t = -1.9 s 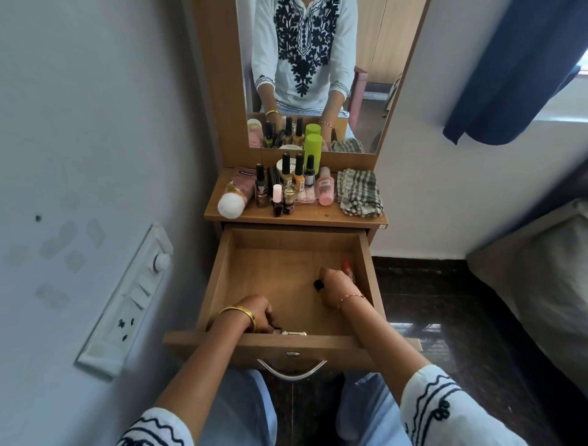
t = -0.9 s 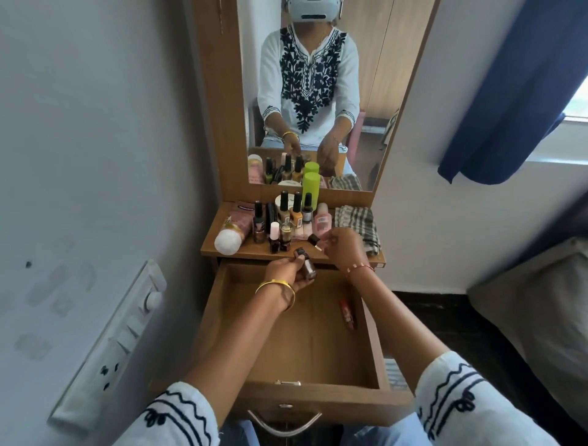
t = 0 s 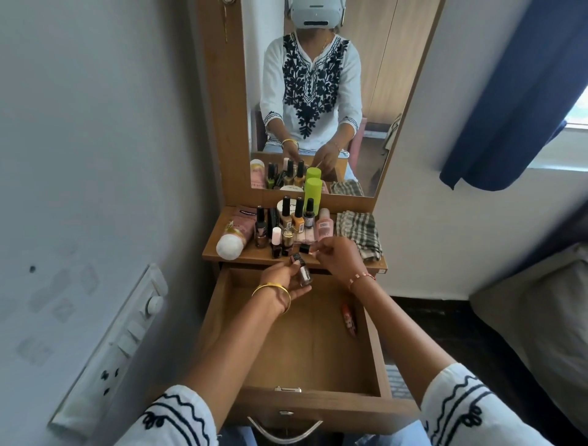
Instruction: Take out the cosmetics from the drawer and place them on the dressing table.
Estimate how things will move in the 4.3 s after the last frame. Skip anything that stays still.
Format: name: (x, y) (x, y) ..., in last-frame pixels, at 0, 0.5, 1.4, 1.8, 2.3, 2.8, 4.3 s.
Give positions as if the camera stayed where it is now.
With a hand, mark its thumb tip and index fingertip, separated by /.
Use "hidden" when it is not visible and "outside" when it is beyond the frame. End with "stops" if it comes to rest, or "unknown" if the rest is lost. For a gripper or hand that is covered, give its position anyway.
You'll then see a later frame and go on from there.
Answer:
clear glass bottle with dark cap: (302, 271) (305, 266) (309, 228) stops
red and pink lip balm tube: (349, 320) (349, 320) (349, 320) (349, 320) (349, 320) hidden (340, 240)
left hand: (301, 265)/(302, 261) (305, 260)/(303, 264) (291, 269)/(297, 269) (293, 272)/(300, 272) (293, 284)/(301, 283) (289, 317)/(298, 317) (285, 305)/(289, 300)
right hand: (316, 252)/(312, 248) (306, 269)/(300, 250) (313, 224)/(316, 207) (310, 228)/(314, 208) (330, 244)/(332, 246) (336, 312)/(334, 303) (340, 244)/(343, 237)

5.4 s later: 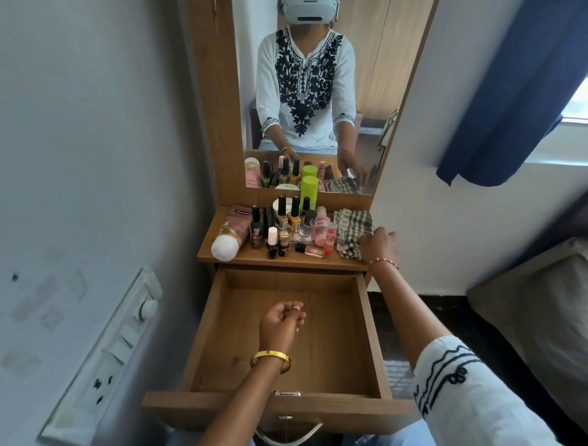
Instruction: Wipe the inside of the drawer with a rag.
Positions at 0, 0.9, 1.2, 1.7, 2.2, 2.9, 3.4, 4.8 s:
checkered rag: (354, 233) (365, 238) (359, 257) (314, 319) (311, 310) (327, 322) (314, 313) (238, 313)
left hand: (296, 307)/(303, 304) (292, 309)/(299, 308) (296, 307)/(302, 306) (305, 304)/(300, 294) (259, 326)/(267, 322) (213, 304)/(211, 287) (210, 310)/(209, 295) (206, 309)/(206, 295)
right hand: (367, 237)/(374, 235) (375, 234)/(381, 227) (369, 259)/(378, 246) (321, 305)/(324, 302) (315, 328)/(318, 306) (328, 324)/(333, 315) (313, 313)/(318, 303) (245, 319)/(234, 294)

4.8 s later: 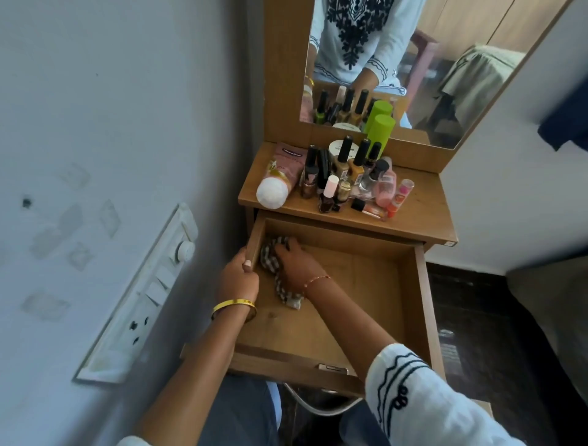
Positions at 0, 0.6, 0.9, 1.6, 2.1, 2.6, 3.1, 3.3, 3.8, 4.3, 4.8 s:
checkered rag: (277, 267) (280, 261) (295, 265) (358, 294) (280, 311) (372, 312) (321, 328) (261, 312) (265, 317) (263, 268) (267, 260)
right hand: (283, 273)/(273, 244) (283, 265)/(278, 242) (302, 262)/(298, 238) (363, 281)/(372, 260) (285, 318)/(268, 281) (377, 299)/(376, 273) (317, 303)/(320, 286) (258, 296)/(268, 271) (259, 311)/(254, 296) (262, 260)/(265, 243) (268, 252)/(271, 237)

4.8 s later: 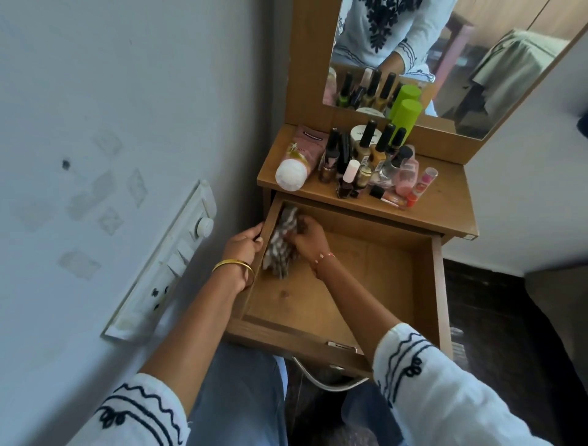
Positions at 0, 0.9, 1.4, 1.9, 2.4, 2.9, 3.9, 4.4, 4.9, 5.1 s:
checkered rag: (281, 243) (322, 321) (312, 322) (388, 346) (442, 249) (439, 321) (392, 292) (369, 242) (294, 233) (349, 240)
left hand: (262, 242)/(266, 225) (262, 243)/(269, 223) (294, 247)/(306, 232) (297, 250)/(306, 241) (301, 255)/(307, 248) (300, 257)/(307, 251) (284, 248)/(297, 238) (265, 259)/(246, 229) (262, 253)/(252, 230) (263, 257)/(252, 230)
right hand: (283, 235)/(286, 221) (317, 326)/(298, 313) (317, 317)/(299, 308) (384, 331)/(383, 320) (405, 261)/(406, 265) (392, 311)/(393, 304) (406, 266)/(409, 257) (369, 242)/(410, 240) (299, 234)/(308, 211) (353, 242)/(387, 233)

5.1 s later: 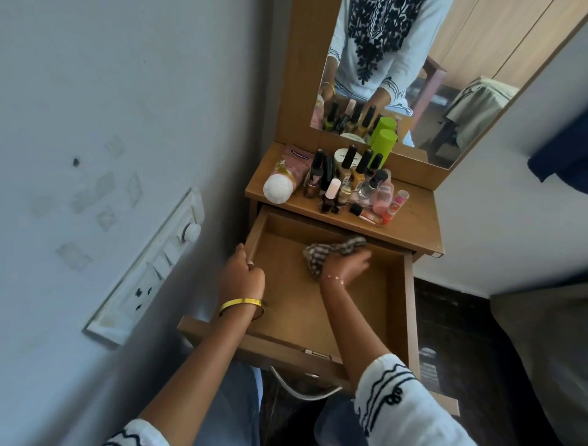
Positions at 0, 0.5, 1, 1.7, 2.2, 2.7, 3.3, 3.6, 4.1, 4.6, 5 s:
checkered rag: (329, 254) (270, 234) (339, 256) (271, 261) (280, 258) (360, 287) (268, 316) (300, 311) (344, 338) (340, 291) (323, 291)
left hand: (247, 265)/(238, 239) (247, 264)/(238, 238) (244, 262)/(237, 237) (245, 263)/(238, 238) (246, 266)/(237, 240) (249, 266)/(238, 240) (245, 257)/(238, 240) (246, 258)/(239, 239) (263, 258)/(262, 236) (281, 261)/(293, 258) (325, 278)/(319, 276)
right hand: (332, 256)/(364, 248) (274, 237)/(278, 217) (345, 255)/(371, 251) (264, 266)/(267, 244) (283, 249)/(284, 235) (368, 279)/(374, 259) (257, 310)/(258, 276) (301, 311)/(293, 287) (347, 347)/(332, 330) (348, 287)/(339, 266) (339, 303)/(327, 280)

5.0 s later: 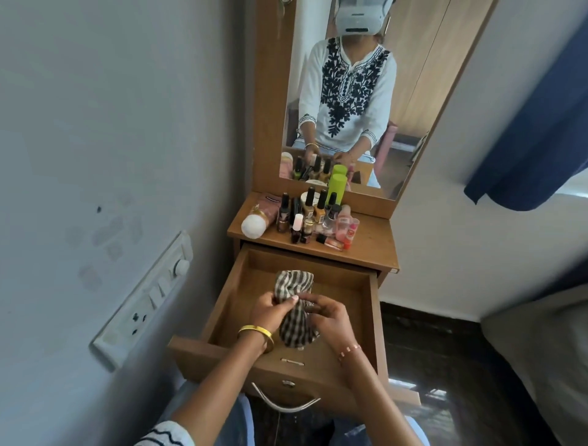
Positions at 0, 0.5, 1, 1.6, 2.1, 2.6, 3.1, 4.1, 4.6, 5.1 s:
checkered rag: (296, 308) (300, 309) (302, 313) (297, 314) (294, 310) (299, 310) (347, 289) (374, 240) (375, 230) (374, 229)
left hand: (296, 296)/(292, 296) (294, 297)/(293, 295) (307, 314)/(292, 304) (300, 315)/(293, 294) (291, 303)/(286, 296) (297, 299)/(294, 296) (335, 281)/(336, 275) (365, 278)/(370, 247) (372, 270)/(373, 239) (364, 263)/(371, 238)
right hand: (311, 317)/(297, 297) (308, 307)/(317, 293) (313, 297)/(314, 296) (312, 302)/(316, 292) (311, 300)/(314, 297) (310, 298)/(314, 294) (355, 279)/(368, 276) (377, 258)/(375, 243) (378, 240)/(378, 229) (381, 244)/(377, 234)

